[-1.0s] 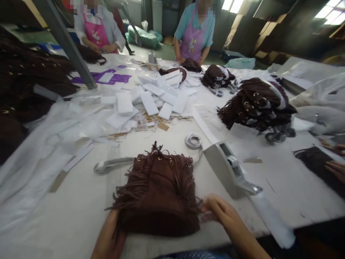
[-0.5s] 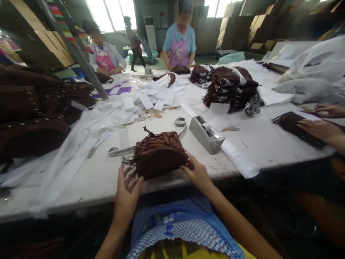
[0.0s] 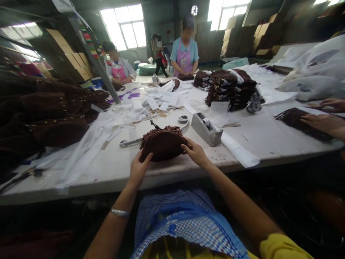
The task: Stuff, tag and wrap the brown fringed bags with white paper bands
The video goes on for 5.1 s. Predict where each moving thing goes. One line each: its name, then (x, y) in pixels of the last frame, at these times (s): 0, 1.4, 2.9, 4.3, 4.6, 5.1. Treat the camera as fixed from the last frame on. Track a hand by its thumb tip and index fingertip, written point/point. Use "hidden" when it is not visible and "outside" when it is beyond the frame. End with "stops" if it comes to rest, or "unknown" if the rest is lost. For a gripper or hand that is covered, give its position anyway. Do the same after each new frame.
left hand: (152, 153)/(149, 147) (163, 158)/(165, 145) (162, 152)/(162, 154) (165, 164)/(165, 163) (165, 162)/(170, 156) (163, 165)/(170, 160)
right hand: (181, 146)/(181, 137) (178, 145)/(180, 133) (174, 162)/(166, 153) (171, 164)/(168, 162) (172, 144)/(167, 139) (167, 148)/(164, 145)

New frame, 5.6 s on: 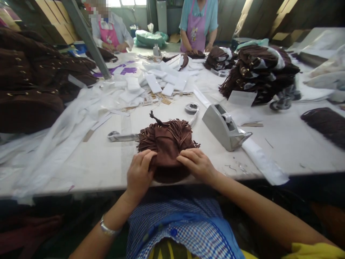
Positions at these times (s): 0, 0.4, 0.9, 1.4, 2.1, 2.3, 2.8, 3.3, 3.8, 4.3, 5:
left hand: (155, 162)/(156, 153) (154, 163)/(142, 154) (153, 164)/(149, 158) (143, 170)/(147, 165) (141, 172)/(147, 164) (143, 171)/(149, 159) (149, 174)/(148, 154) (176, 185)/(181, 172) (173, 166)/(173, 157) (170, 166)/(171, 149) (153, 168)/(144, 153)
right hand: (184, 163)/(176, 159) (189, 157)/(195, 143) (192, 160)/(191, 149) (196, 161)/(195, 159) (198, 159)/(191, 158) (198, 158)/(189, 153) (196, 157)/(191, 158) (213, 161)/(201, 150) (199, 152)/(198, 142) (187, 137)/(187, 130) (171, 152)/(170, 140)

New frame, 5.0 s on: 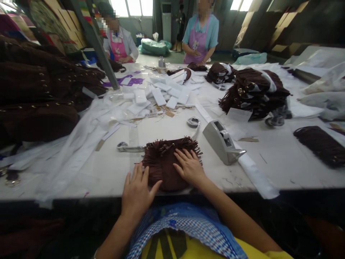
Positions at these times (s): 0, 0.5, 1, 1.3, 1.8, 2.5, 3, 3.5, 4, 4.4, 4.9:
left hand: (159, 179)/(151, 165) (172, 179)/(172, 166) (159, 164)/(164, 159) (151, 162)/(152, 156) (152, 167)/(157, 160) (127, 165)/(128, 170) (145, 163)/(151, 163) (132, 160)/(131, 161) (136, 164)/(134, 163) (128, 169)/(129, 158) (148, 162)/(154, 162)
right hand: (174, 164)/(174, 153) (174, 165)/(167, 158) (167, 169)/(163, 160) stops

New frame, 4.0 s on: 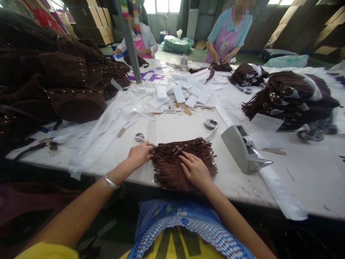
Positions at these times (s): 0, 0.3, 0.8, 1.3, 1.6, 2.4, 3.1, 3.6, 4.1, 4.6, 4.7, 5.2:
left hand: (152, 155)/(151, 155) (145, 158)/(147, 148) (164, 156)/(170, 156) (147, 155)/(144, 157) (149, 152)/(142, 154) (143, 158)/(143, 162) (158, 143)/(161, 143) (161, 177)/(170, 175) (170, 176)/(170, 167) (162, 173)/(166, 168) (161, 175)/(166, 172) (163, 162)/(158, 171)

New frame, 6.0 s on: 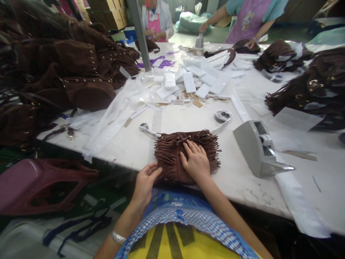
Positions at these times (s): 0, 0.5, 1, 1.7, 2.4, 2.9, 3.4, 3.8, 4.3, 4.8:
left hand: (162, 167)/(160, 164) (165, 166)/(165, 168) (163, 161)/(164, 162) (186, 167)/(190, 154) (190, 170)/(194, 157) (189, 170)/(194, 156) (191, 172)/(196, 158) (190, 173)/(194, 159) (190, 174)/(193, 159) (177, 176)/(185, 169)
right hand: (182, 153)/(184, 143) (183, 153)/(184, 143) (183, 152)/(184, 143) (184, 154)/(183, 144) (216, 158)/(214, 161) (213, 162)/(211, 163) (219, 170)/(215, 168) (198, 165)/(197, 152) (196, 150)/(192, 141) (203, 154)/(198, 148)

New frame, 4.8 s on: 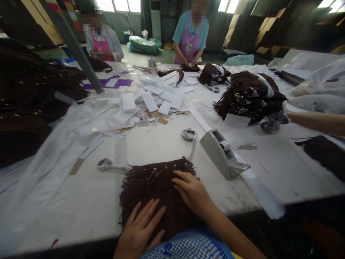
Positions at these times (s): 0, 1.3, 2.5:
brown fringed bag: (160, 198) (163, 182) (161, 182)
left hand: (159, 221)/(166, 207) (169, 157)/(161, 167) (165, 159)/(158, 171)
right hand: (179, 180)/(173, 175) (183, 160)/(181, 161) (183, 157)/(184, 166)

